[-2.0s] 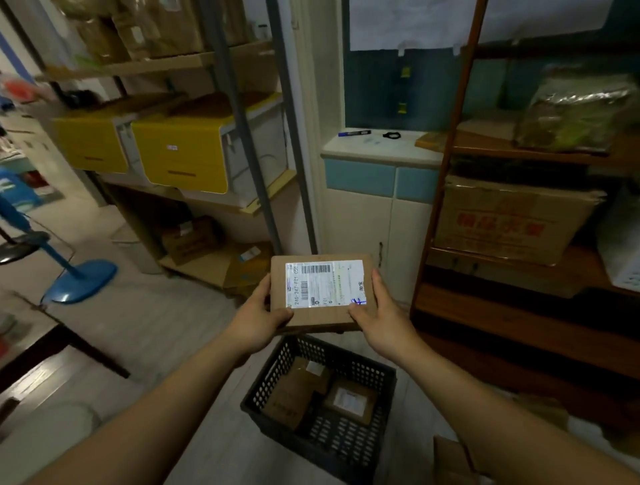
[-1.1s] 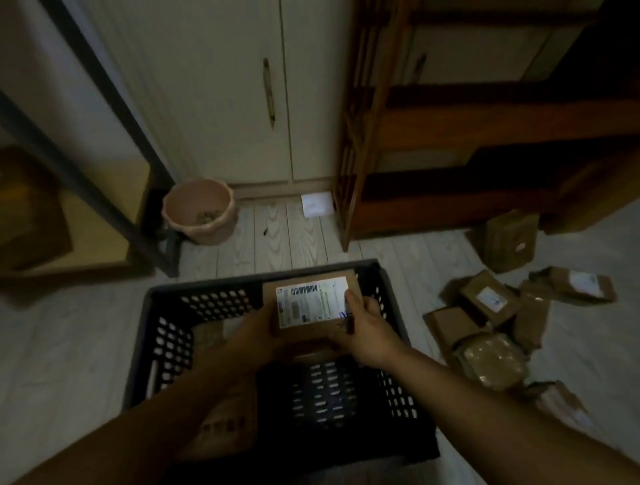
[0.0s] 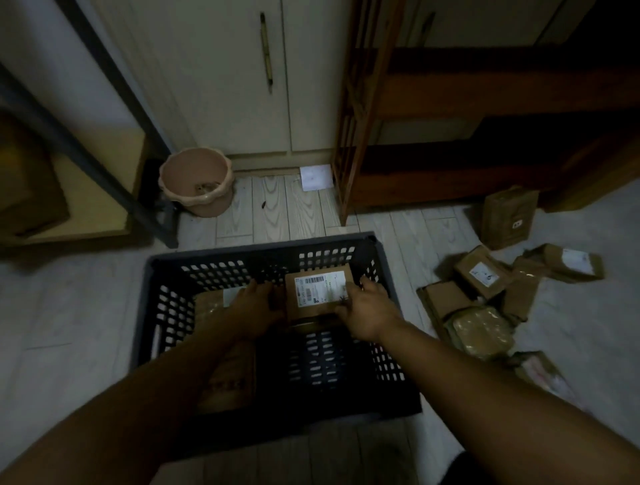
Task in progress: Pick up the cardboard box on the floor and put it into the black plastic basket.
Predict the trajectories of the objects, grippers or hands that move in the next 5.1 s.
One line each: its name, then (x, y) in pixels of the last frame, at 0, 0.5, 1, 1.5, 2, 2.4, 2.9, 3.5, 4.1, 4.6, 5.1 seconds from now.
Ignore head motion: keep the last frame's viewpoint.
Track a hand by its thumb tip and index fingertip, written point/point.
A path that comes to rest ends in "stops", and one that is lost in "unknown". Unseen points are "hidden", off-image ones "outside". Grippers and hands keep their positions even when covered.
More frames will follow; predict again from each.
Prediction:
cardboard box with red-printed tape: (545, 378) (545, 378) (545, 378) (545, 378) (545, 378) (545, 378) (545, 378) (585, 399) hidden hidden hidden

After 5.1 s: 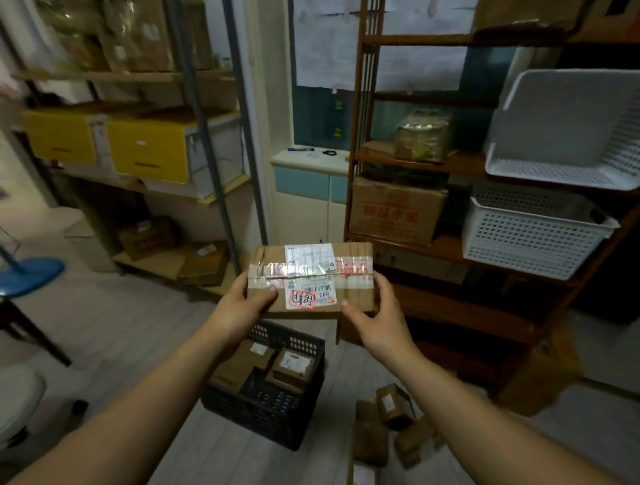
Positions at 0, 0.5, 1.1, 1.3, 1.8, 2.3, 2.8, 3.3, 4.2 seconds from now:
cardboard box with red-printed tape: (311, 278) (231, 261) (228, 249) (225, 264) (247, 330) (252, 342) stops
left hand: (273, 287)/(265, 268) (199, 266)/(196, 244) (209, 249)/(212, 231) (212, 267)/(218, 257) (238, 335)/(239, 321) (243, 346)/(246, 333) (245, 349)/(249, 338) (224, 309)/(227, 299) (217, 278)/(238, 255)
right hand: (342, 299)/(364, 267) (246, 279)/(267, 251) (238, 261)/(263, 248) (233, 274)/(255, 266) (252, 337)/(268, 327) (256, 351)/(269, 339) (254, 356)/(266, 345) (252, 316)/(266, 315) (267, 307)/(302, 302)

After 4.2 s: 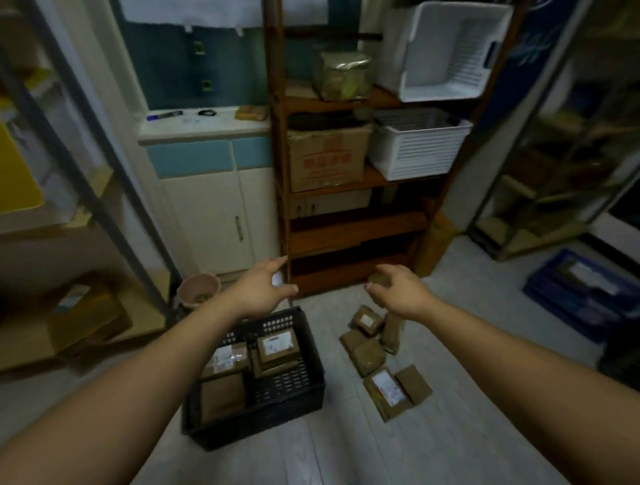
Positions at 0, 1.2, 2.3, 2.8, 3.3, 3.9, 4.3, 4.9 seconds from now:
narrow crumpled cardboard box with white label: (416, 308) (416, 308) (416, 308) (417, 308) (447, 263) (492, 191) (480, 201) (348, 256)
left hand: (298, 283)/(286, 251) (487, 238)/(468, 227) (425, 296)/(416, 292) (416, 301)/(411, 302) (444, 256)/(435, 254) (499, 178)/(488, 171) (495, 187)/(485, 185) (342, 257)/(317, 247)
right hand: (365, 280)/(378, 261) (546, 244)/(550, 237) (443, 293)/(443, 289) (431, 307)/(426, 304) (465, 247)/(465, 249) (518, 176)/(510, 170) (505, 190)/(494, 174) (381, 242)/(366, 218)

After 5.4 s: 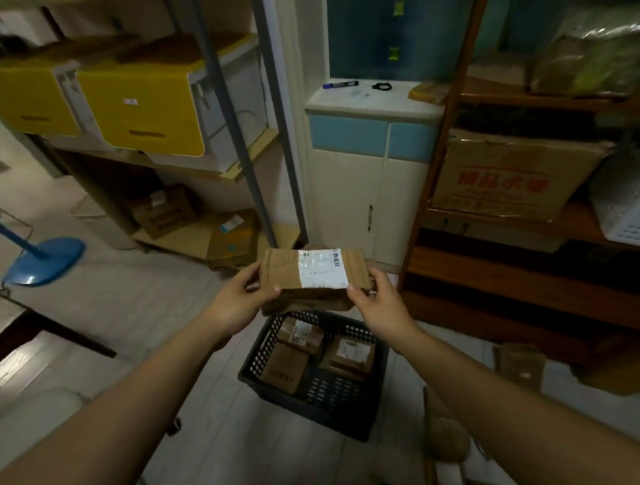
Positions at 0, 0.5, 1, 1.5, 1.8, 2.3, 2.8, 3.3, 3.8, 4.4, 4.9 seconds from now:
narrow crumpled cardboard box with white label: (314, 278) (302, 305) (324, 360) (320, 368) (317, 380) stops
left hand: (281, 284)/(265, 257) (279, 307)/(287, 297) (316, 358)/(321, 355) (314, 363)/(317, 343) unknown
right hand: (349, 283)/(360, 263) (314, 317)/(327, 299) (330, 351)/(345, 332) (323, 362)/(337, 345) (324, 376)/(326, 363) (313, 379)/(321, 367) (312, 377)/(315, 377) (313, 367)/(319, 359) (340, 346)/(351, 336) outside outside

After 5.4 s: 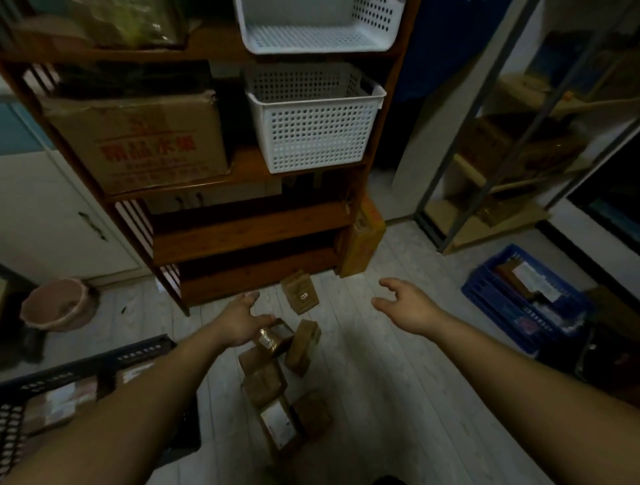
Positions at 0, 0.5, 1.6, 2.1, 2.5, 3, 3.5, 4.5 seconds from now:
cardboard box with yellow-green label: (303, 347) (303, 347) (307, 346) (316, 334) (312, 286) (275, 262) (39, 400) outside
left hand: (276, 313)/(255, 288) (296, 305)/(269, 295) (302, 357)/(290, 345) (297, 349)/(297, 334) (288, 294)/(264, 280) (222, 280)/(171, 264) outside outside
right hand: (369, 296)/(380, 277) (347, 268)/(345, 256) (314, 333)/(311, 318) (320, 316)/(316, 305) (329, 260)/(325, 262) (312, 265)/(319, 202) (119, 414)/(130, 282) outside

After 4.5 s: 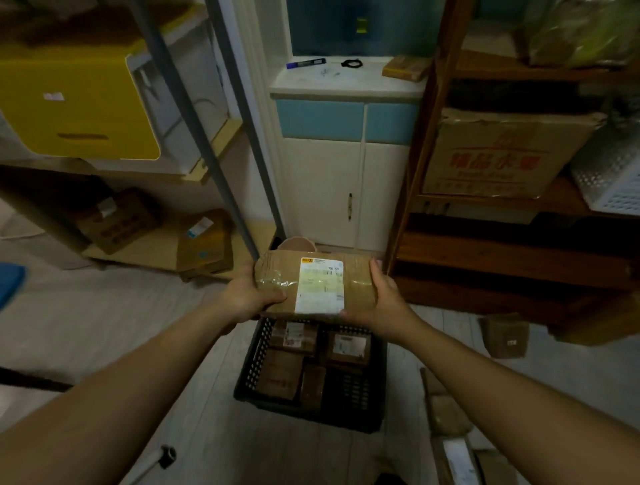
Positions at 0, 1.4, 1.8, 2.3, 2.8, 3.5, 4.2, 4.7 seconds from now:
cardboard box with yellow-green label: (315, 285) (335, 338) (343, 342) (346, 343) stops
left hand: (287, 294)/(264, 261) (322, 350)/(317, 318) (328, 357)/(326, 327) (330, 358)/(331, 329) (319, 344)/(314, 310) (379, 416)/(377, 336) outside (625, 447)/(574, 379)
right hand: (335, 312)/(373, 253) (343, 351)/(359, 329) (351, 354)/(364, 336) (355, 355)/(362, 340) (373, 348)/(389, 329) outside/(534, 453) outside outside

